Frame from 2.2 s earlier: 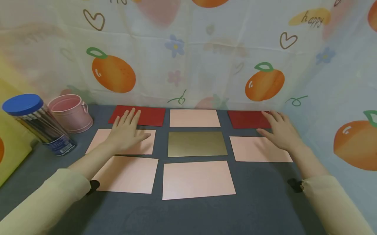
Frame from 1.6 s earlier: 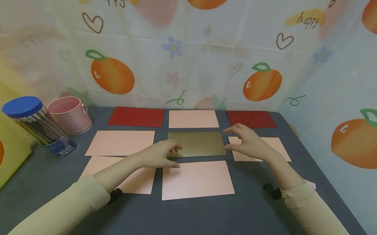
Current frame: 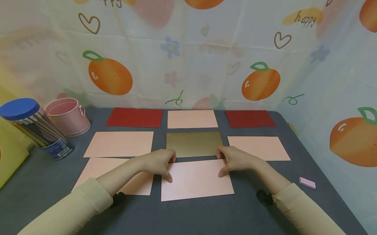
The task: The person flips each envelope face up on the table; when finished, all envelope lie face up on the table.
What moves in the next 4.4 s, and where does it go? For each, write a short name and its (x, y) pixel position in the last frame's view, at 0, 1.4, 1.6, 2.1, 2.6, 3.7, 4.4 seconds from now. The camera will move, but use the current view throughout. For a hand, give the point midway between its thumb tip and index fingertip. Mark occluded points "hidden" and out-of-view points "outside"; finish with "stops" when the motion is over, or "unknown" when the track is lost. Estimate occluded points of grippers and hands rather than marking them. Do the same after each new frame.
pink envelope: (196, 180) (198, 176) (198, 175) (198, 154) (196, 162) (196, 180) (197, 168)
left hand: (170, 172) (165, 168) (165, 167) (168, 162) (167, 161) (179, 147) (161, 159)
right hand: (215, 167) (220, 163) (218, 164) (220, 160) (222, 164) (198, 143) (209, 159)

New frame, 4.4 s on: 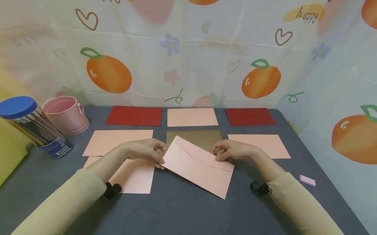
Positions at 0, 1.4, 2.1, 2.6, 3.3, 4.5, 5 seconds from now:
pink envelope: (197, 166) (199, 174) (199, 176) stops
pink envelope: (123, 175) (123, 175) (123, 175) (123, 175) (123, 175) (121, 169) (135, 160)
left hand: (161, 158) (167, 162) (163, 160) (138, 156) (117, 162) (116, 158) (107, 149)
right hand: (209, 158) (206, 159) (206, 159) (193, 151) (150, 158) (150, 156) (160, 142)

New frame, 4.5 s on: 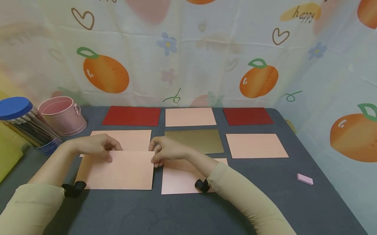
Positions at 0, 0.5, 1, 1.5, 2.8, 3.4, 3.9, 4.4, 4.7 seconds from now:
pink envelope: (117, 170) (131, 160) (133, 163) (135, 169) (143, 144) (131, 168) (116, 177) (112, 182) (111, 184)
left hand: (113, 159) (104, 150) (107, 151) (123, 161) (123, 140) (114, 150) (98, 162) (104, 166) (109, 166)
right hand: (148, 157) (158, 142) (164, 139) (168, 146) (160, 148) (149, 154) (146, 160) (142, 164) (142, 165)

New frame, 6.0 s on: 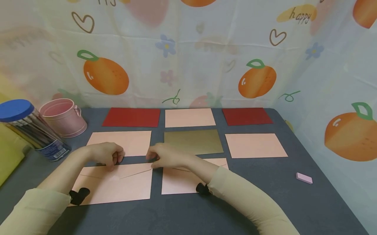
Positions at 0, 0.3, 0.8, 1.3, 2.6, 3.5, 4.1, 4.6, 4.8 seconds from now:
pink envelope: (256, 146) (256, 146) (256, 146) (256, 146) (256, 144) (264, 134) (255, 141) (258, 143) (255, 148)
left hand: (113, 164) (127, 157) (169, 145) (212, 144) (226, 141) (233, 137) (228, 142) (229, 140) (234, 142)
right hand: (147, 163) (164, 152) (207, 132) (250, 127) (272, 140) (280, 134) (276, 144) (273, 133) (266, 130)

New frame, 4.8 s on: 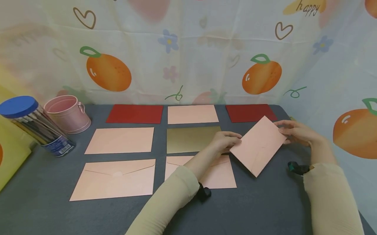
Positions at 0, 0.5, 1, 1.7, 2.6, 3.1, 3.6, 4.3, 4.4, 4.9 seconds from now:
pink envelope: (259, 146) (251, 140) (248, 134) (254, 141) (263, 137) stops
left hand: (237, 139) (235, 143) (234, 140) (226, 135) (231, 141) (234, 142) (232, 133) (178, 120) (172, 122) (163, 132)
right hand: (270, 127) (261, 129) (263, 146) (266, 134) (281, 130) unknown

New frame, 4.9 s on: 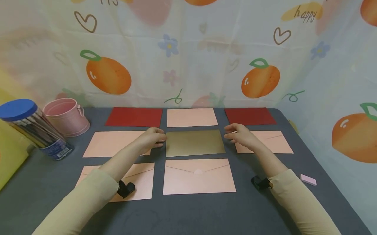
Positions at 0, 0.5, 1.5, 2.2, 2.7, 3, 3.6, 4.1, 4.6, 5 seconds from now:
gold envelope: (194, 143) (194, 143) (194, 143) (194, 139) (197, 138) (195, 143) (195, 148) (196, 152) (194, 155) (188, 139)
left hand: (162, 135) (162, 136) (162, 138) (164, 138) (164, 138) (164, 139) (164, 138) (169, 145) (174, 150) (169, 146)
right hand: (221, 132) (220, 135) (217, 138) (219, 138) (220, 136) (216, 138) (216, 141) (216, 136) (212, 131) (208, 133)

